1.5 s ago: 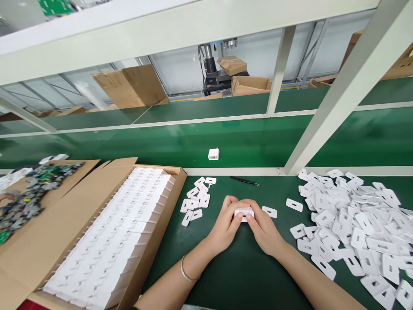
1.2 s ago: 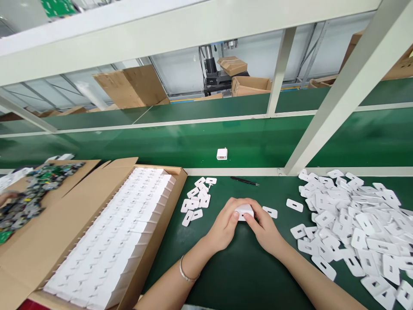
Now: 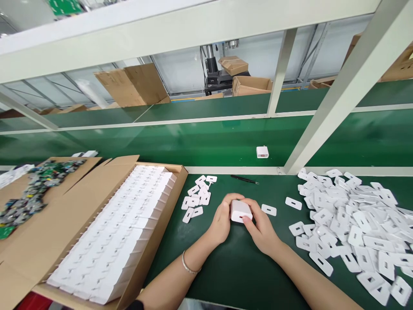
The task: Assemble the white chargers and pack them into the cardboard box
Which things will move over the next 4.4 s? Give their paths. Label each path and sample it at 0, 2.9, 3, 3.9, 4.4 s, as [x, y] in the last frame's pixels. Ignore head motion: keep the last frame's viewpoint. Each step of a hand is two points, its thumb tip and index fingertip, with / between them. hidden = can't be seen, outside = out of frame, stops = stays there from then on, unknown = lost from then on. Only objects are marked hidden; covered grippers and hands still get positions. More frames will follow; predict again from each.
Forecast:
white charger body: [241, 210] [172, 159] [170, 160] [169, 166] [174, 170]
left hand: [228, 201]/[242, 199] [177, 158]/[168, 155] [176, 160]/[166, 156] [175, 167]/[154, 162] [171, 175]/[177, 166]

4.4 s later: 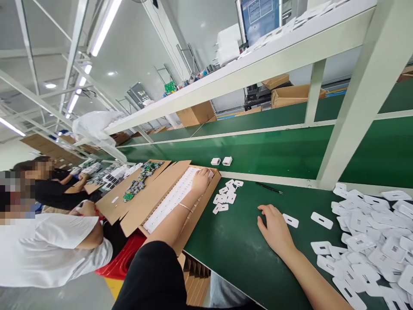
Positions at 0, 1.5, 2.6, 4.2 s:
white charger body: [216, 161] [216, 161] [259, 183] [255, 206]
white slotted cover plate: [291, 220] [291, 220] [276, 211] [258, 212]
left hand: [208, 177]/[213, 171] [211, 171]/[203, 168] [256, 183]/[267, 177] [258, 207]/[266, 206]
right hand: [261, 215]/[258, 211] [262, 218]/[258, 215] [277, 215]/[277, 210] [262, 218]/[256, 207]

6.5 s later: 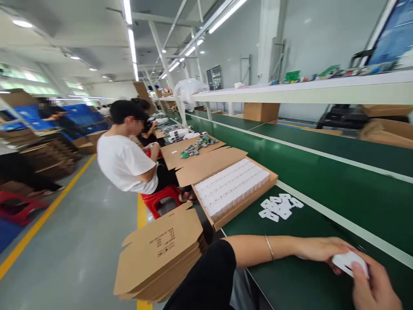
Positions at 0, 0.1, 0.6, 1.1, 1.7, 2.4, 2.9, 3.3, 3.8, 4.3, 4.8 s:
white charger body: [350, 262] [334, 248] [223, 213] [217, 221] [220, 222] [220, 222] [220, 222] hidden hidden hidden hidden
white slotted cover plate: [345, 268] [332, 257] [286, 241] [252, 229] [224, 219] [224, 219] [224, 219] hidden hidden hidden hidden
white slotted cover plate: outside outside outside [401, 306] [350, 273] [351, 271] [353, 276] [351, 276] [345, 272] [348, 269] [345, 268]
left hand: [351, 251]/[364, 254] [332, 246]/[340, 235] [221, 216]/[223, 207] [221, 222]/[220, 217] outside unknown

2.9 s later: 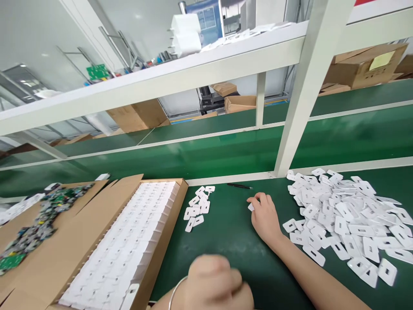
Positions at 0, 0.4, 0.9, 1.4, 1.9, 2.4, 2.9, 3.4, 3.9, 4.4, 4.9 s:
white charger body: [103, 177] [103, 177] [103, 177] [103, 177] [103, 177] [103, 177] [103, 177] [103, 177] [103, 177] [103, 177] [217, 164]
right hand: [259, 207]/[248, 201] [258, 209]/[248, 204] [251, 208]/[247, 204] [249, 205]/[247, 201] [251, 206]/[247, 201] [251, 207]/[247, 200] [252, 207]/[247, 202] [251, 209]/[248, 203] [251, 209]/[247, 204] [249, 205]/[247, 200] [249, 205]/[247, 200]

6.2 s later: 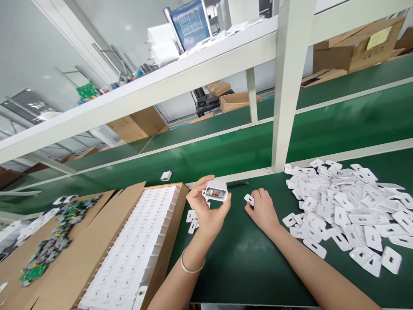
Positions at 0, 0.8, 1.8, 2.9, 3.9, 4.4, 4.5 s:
white charger body: [216, 189] [225, 198] [229, 197] [230, 199] [228, 200] stops
white slotted cover plate: [249, 200] [240, 201] [236, 208] [240, 210] [237, 209] stops
left hand: [230, 192]/[209, 186] [237, 206]/[232, 200] [231, 203]/[239, 198] [233, 204]/[243, 201] [229, 203]/[240, 202] [222, 200]/[235, 192] [225, 199]/[235, 192]
right hand: [252, 202]/[251, 201] [242, 204]/[239, 200] [237, 206]/[237, 202] [245, 198]/[240, 203] [237, 207]/[237, 204] [239, 205]/[238, 199] [237, 207]/[236, 198]

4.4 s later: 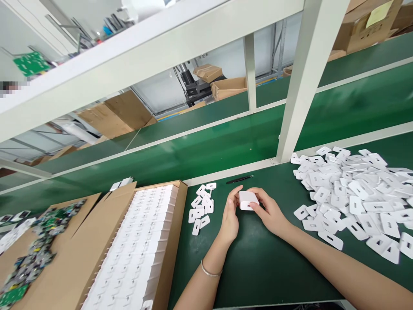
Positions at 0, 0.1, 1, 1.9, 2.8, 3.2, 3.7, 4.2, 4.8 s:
white charger body: [248, 200] [246, 199] [197, 216] [153, 271] hidden hidden hidden hidden hidden
white slotted cover plate: [248, 206] [246, 207] [196, 229] hidden hidden hidden hidden hidden hidden
white charger body: hidden hidden [120, 190] [120, 190] [196, 161] [215, 162] [242, 198] [234, 198] [238, 199]
white charger body: hidden hidden [106, 195] [106, 195] hidden hidden [229, 192] hidden hidden
white slotted cover plate: hidden hidden hidden [267, 187] [251, 195] [252, 195] [251, 201] [252, 205] [252, 205]
left hand: [229, 197]/[243, 188] [233, 196]/[242, 187] [204, 216]/[195, 208] [158, 272]/[158, 263] [203, 160]/[186, 157] [218, 163]/[210, 160] [240, 199]/[234, 190] [230, 194]/[227, 187] [242, 199]/[232, 188]
right hand: [249, 201]/[246, 195] [247, 204]/[244, 193] [264, 192]/[266, 180] [253, 201]/[252, 192] [248, 205]/[244, 200] [248, 205]/[243, 199] [252, 202]/[248, 194] [263, 191]/[257, 184] [261, 192]/[261, 188]

